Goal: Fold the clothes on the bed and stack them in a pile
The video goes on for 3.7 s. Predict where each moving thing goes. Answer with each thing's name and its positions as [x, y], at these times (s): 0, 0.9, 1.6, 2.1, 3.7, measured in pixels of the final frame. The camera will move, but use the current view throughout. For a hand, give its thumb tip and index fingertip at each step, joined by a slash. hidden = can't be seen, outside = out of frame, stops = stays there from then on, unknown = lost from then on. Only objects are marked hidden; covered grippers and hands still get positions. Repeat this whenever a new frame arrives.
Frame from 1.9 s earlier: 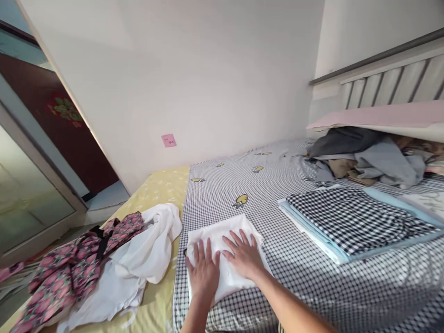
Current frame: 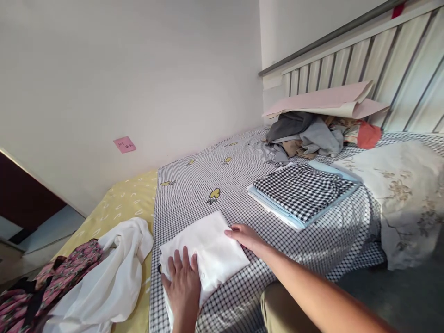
folded white button shirt: [205, 256] [204, 257] [207, 262] [205, 266] [207, 263]
left hand: [193, 258]/[183, 248] [193, 260]/[186, 249] [195, 260]/[189, 250] [169, 279]/[174, 268] [158, 290]/[158, 274]
right hand: [224, 232]/[230, 238] [238, 228]/[230, 218] [213, 244]/[212, 234] [215, 244]/[213, 234] [228, 281]/[199, 275]

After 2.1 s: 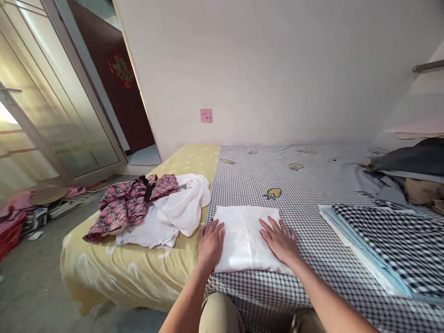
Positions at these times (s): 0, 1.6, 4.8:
folded white button shirt: [246, 240] [251, 239] [414, 229]
left hand: [218, 228]/[221, 224] [207, 230]/[208, 220] unknown
right hand: [262, 229]/[261, 221] [266, 265]/[240, 243] outside

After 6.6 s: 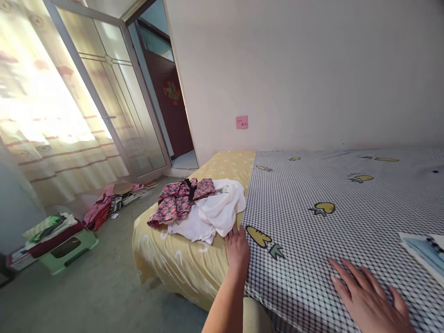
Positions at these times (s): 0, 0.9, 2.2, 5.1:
white short-sleeved blouse: [223, 204] [221, 203] hidden outside
left hand: [240, 237]/[241, 225] [219, 218]/[215, 219] unknown
right hand: [333, 280]/[331, 259] [332, 280]/[329, 258] [340, 274]/[334, 260] outside

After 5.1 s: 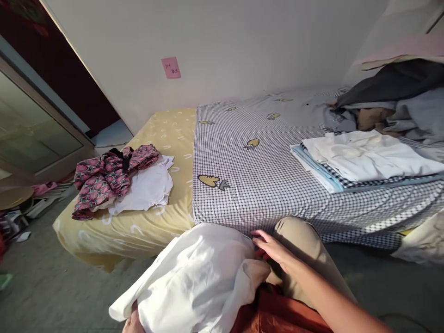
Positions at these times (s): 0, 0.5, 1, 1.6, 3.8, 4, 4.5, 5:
white short-sleeved blouse: [198, 282] [197, 281] [211, 316] [218, 303] [223, 170] [221, 170] [233, 181] [240, 187]
right hand: [253, 238]/[251, 235] [238, 261]/[227, 255] [239, 294]/[233, 313] [248, 270]/[238, 233] unknown

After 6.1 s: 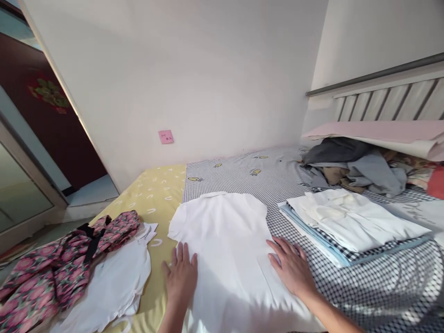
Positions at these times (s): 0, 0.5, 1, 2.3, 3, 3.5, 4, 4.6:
white short-sleeved blouse: [229, 259] [231, 250] [227, 244] [221, 242] [230, 257] [236, 265] [230, 266] [237, 267]
left hand: [193, 256]/[186, 246] [191, 255]/[183, 245] [189, 257]/[182, 247] [186, 260]/[182, 249] [191, 256]/[184, 245] [184, 282]/[181, 265] outside/[170, 317] outside
right hand: [272, 254]/[266, 242] [277, 229]/[274, 235] [260, 211]/[262, 211] [232, 204]/[233, 199] [263, 265]/[253, 250] [270, 266]/[261, 250] [251, 259]/[243, 248] [233, 268]/[229, 253]

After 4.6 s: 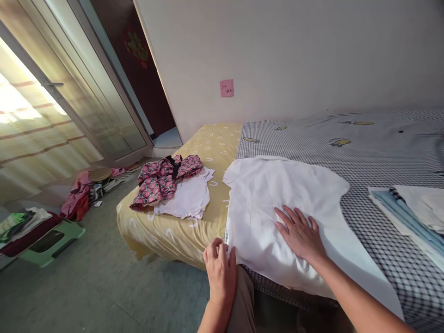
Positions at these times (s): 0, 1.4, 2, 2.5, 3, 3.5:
white short-sleeved blouse: [284, 222] [284, 223] [294, 225] [291, 209] [290, 213] [295, 229]
left hand: [228, 248]/[230, 250] [234, 234]/[234, 240] [284, 261]/[282, 264] unknown
right hand: [278, 222]/[276, 210] [276, 221]/[273, 208] [278, 221]/[274, 209] [236, 197]/[230, 191] [284, 190]/[285, 183] [295, 215]/[290, 212]

